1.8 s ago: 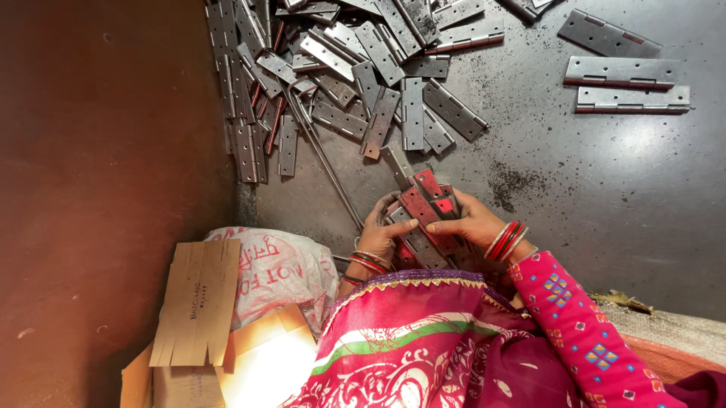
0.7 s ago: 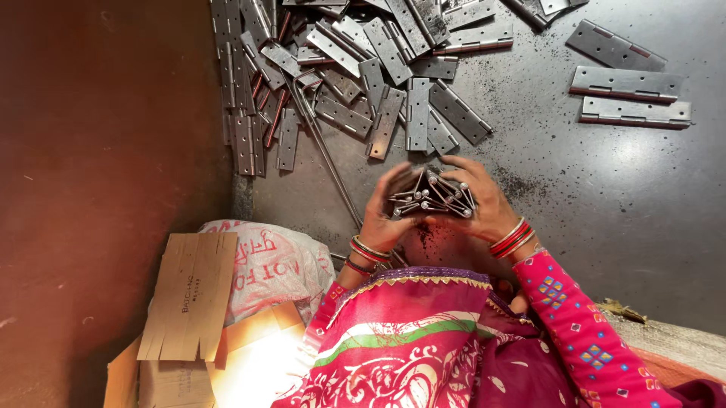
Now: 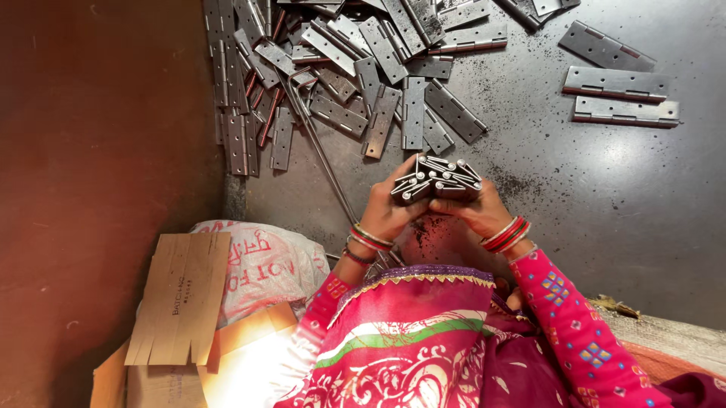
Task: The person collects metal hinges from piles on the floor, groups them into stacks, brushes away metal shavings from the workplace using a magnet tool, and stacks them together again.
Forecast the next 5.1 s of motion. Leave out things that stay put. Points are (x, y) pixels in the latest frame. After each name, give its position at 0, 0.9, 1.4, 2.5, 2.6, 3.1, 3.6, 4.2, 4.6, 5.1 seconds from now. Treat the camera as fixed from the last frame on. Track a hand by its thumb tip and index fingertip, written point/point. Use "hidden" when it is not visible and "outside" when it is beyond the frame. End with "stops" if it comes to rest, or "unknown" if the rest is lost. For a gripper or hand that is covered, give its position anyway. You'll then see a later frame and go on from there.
bundle of folded steel hinges: (436, 181) (445, 183) (456, 187) (587, 183) (601, 191) (611, 172) stops
left hand: (431, 199)/(421, 150) (443, 205)/(433, 158) (459, 216)/(442, 144) (577, 197)/(589, 111) (586, 198)/(626, 138) (585, 190)/(598, 138) (576, 187)/(587, 145) (563, 169)/(575, 152) (568, 165)/(575, 156) (571, 164)/(582, 149)
right hand: (432, 206)/(433, 176) (438, 212)/(443, 163) (448, 210)/(457, 151) (557, 219)/(604, 143) (565, 214)/(613, 150) (581, 191)/(642, 141) (588, 178)/(619, 143) stops

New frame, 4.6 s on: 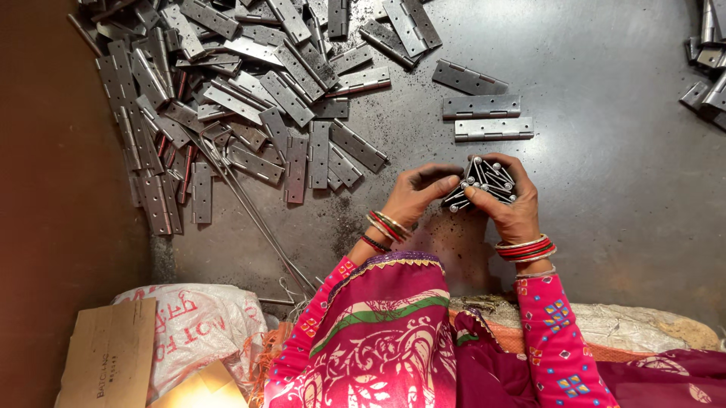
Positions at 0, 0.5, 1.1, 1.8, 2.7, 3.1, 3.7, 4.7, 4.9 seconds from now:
bundle of folded steel hinges: (481, 185) (480, 184) (484, 181) (489, 178) (485, 181) (505, 186) (487, 172) outside outside
steel hinge: hidden hidden (436, 165) (428, 170) (422, 158) (422, 158) (422, 158) (427, 165) (430, 167)
left hand: (453, 182)/(459, 172) (453, 181)/(461, 166) (431, 164)/(427, 155) (424, 155)/(424, 151) (468, 204)/(462, 161) (477, 204)/(479, 161) (471, 190)/(466, 160) (438, 182)/(416, 165) (443, 180)/(418, 152)
right hand: (468, 189)/(483, 159) (467, 189)/(483, 159) (470, 187)/(486, 157) (478, 182)/(492, 155) (478, 200)/(488, 162) (491, 202)/(512, 168) (483, 182)/(485, 169) outside (584, 143)/(580, 137)

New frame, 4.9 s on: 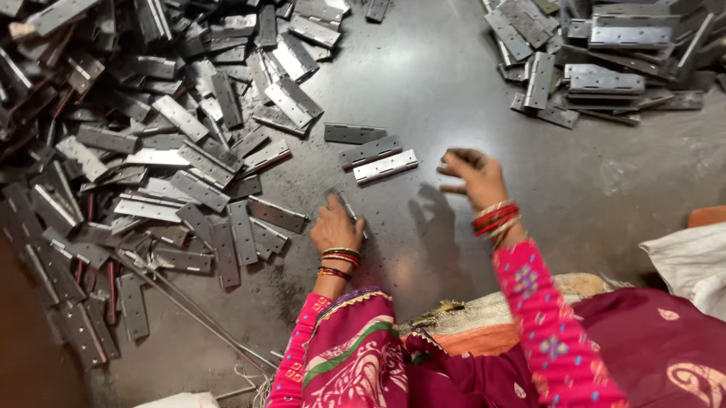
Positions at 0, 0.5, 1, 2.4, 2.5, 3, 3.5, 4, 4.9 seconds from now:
steel hinge: (347, 213) (349, 195) (343, 182) (430, 192) (430, 192) (436, 190) (442, 187) hidden hidden
shiny steel hinge: (386, 167) (386, 167) (386, 167) (397, 165) (398, 165) (399, 170) (385, 159) (425, 191) hidden
left hand: (364, 220)/(334, 203) (360, 216)/(336, 202) (344, 200)/(336, 195) (380, 167)/(381, 164) (381, 168)/(381, 164) (383, 171)/(382, 163) (379, 180)/(374, 171) (401, 185)/(399, 177) (373, 153)/(373, 149)
right hand: (452, 161)/(451, 156) (407, 194)/(408, 184) (408, 184)/(409, 176) (424, 184)/(421, 180) (425, 183)/(422, 180) (430, 180)/(427, 177) (437, 178)/(433, 175) (418, 178)/(420, 173) (421, 187)/(418, 187)

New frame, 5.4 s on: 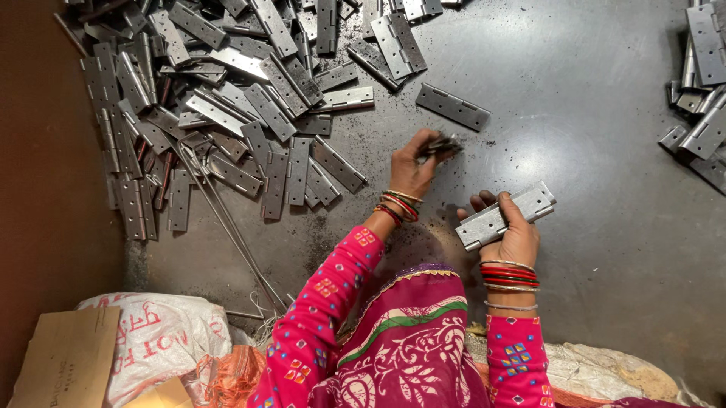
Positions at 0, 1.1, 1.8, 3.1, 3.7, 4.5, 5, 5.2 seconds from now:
steel hinge: (440, 146) (463, 202) (467, 202) (405, 165) (472, 231) (484, 223) (476, 218) hidden
dark steel hinge: (453, 107) (453, 107) (453, 107) (453, 107) (453, 105) (427, 121) (434, 176) hidden
stack of folded steel hinges: (506, 216) (489, 215) (485, 214) (504, 211) (474, 220) (486, 219) (473, 214) (467, 217)
left hand: (449, 149)/(442, 132) (458, 224)/(452, 202) (445, 212)/(452, 201) (405, 172)/(397, 156) (453, 134)/(458, 117) (426, 125)/(423, 105) (440, 168)/(436, 158) (420, 180)/(412, 172)
right hand: (507, 197)/(501, 194) (482, 193)/(491, 188) (476, 194)/(480, 190) (503, 188)/(503, 187) (478, 196)/(472, 197) (490, 195)/(488, 196) (498, 189)/(478, 190) (471, 195)/(465, 194)

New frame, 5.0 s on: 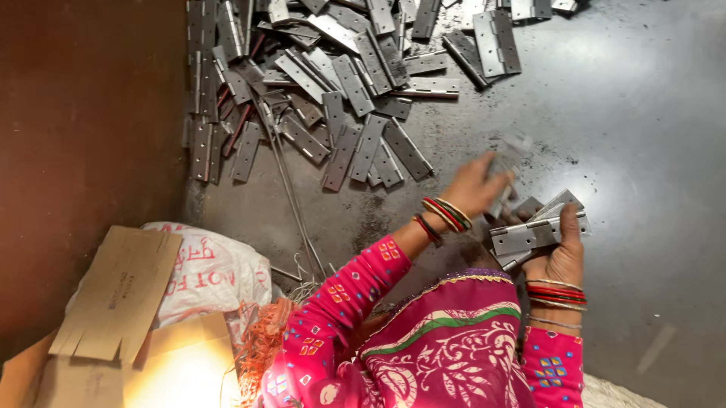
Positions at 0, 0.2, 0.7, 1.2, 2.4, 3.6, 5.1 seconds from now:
stack of folded steel hinges: (538, 229) (529, 231) (518, 226) (439, 156) (388, 166) (472, 176) (511, 224)
folded steel hinge: (340, 158) (340, 158) (354, 137) (342, 117) hidden hidden hidden
left hand: (515, 175)/(509, 165) (491, 182)/(481, 173) (362, 154)/(334, 153) (360, 143)/(335, 139) (377, 173)/(378, 165) (457, 196)/(461, 158) (496, 235)/(516, 192)
right hand: (574, 209)/(548, 206) (540, 209)/(533, 207) (517, 214)/(513, 211) (421, 146)/(431, 149) (387, 155)/(394, 157) (460, 189)/(479, 164) (498, 234)/(522, 207)

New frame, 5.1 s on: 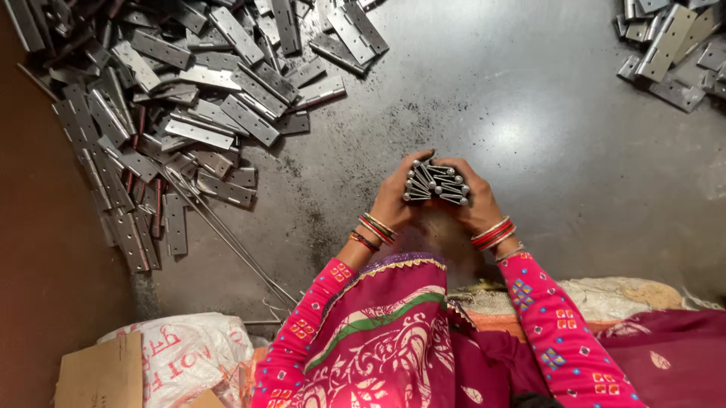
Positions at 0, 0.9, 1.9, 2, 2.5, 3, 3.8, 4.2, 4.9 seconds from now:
stack of folded steel hinges: (436, 182) (568, 154) hidden hidden hidden hidden hidden hidden hidden
steel hinge: hidden (411, 176) (332, 171) (356, 158) (423, 90) (367, 145) (331, 190) (310, 215) (323, 211)
left hand: (430, 197)/(426, 153) (400, 140)/(415, 137) (341, 172)/(330, 172) (366, 164)/(356, 166) (433, 96)/(419, 93) (378, 156)/(364, 155) (401, 246)/(397, 238) (312, 222)/(306, 217) (277, 204)/(257, 208)
right hand: (429, 196)/(438, 164) (631, 140)/(613, 124) (613, 140)/(647, 105) (603, 140)/(637, 106) (587, 175)/(605, 149) (550, 172)/(561, 147) (549, 167)/(569, 157) (546, 168)/(566, 145) (518, 183)/(530, 162)

